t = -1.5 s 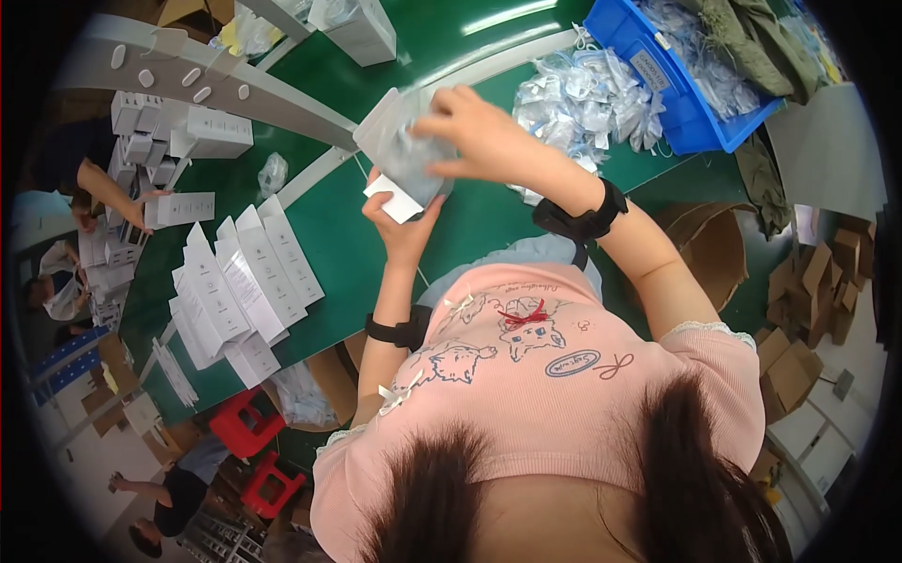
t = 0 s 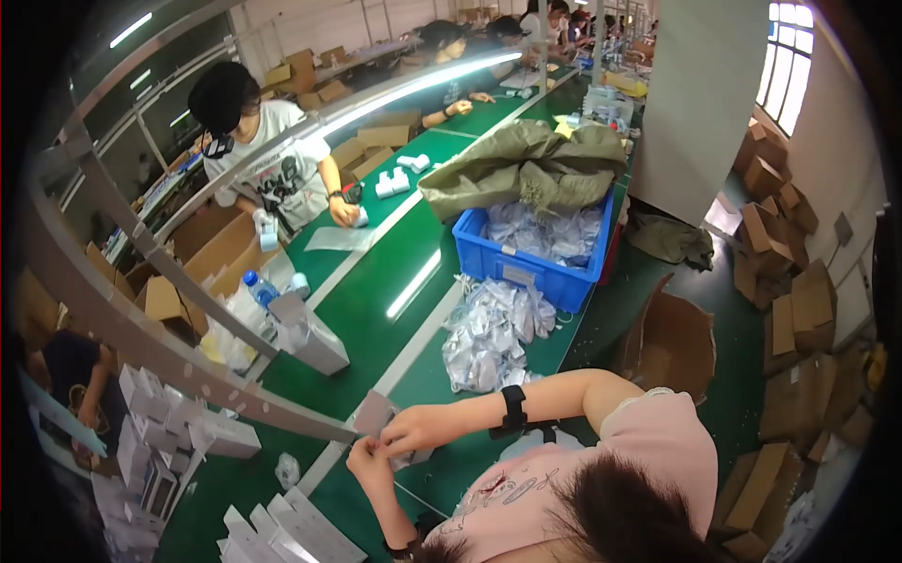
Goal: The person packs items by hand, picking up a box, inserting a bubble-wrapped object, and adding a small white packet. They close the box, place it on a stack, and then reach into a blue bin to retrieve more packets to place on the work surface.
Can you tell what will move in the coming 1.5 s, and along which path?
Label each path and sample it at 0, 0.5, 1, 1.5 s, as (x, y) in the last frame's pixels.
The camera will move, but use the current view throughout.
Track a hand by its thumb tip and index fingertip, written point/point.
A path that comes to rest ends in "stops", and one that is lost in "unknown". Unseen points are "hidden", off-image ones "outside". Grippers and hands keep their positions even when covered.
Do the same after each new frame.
white cardboard box: (390, 434) (389, 429) (359, 320) (358, 315)
left hand: (384, 442)/(378, 445) (385, 436)/(377, 439) (342, 319)/(336, 323) (399, 328)/(384, 321)
right hand: (406, 449)/(394, 451) (426, 451)/(405, 436) (518, 398)/(518, 372) (458, 306)/(454, 303)

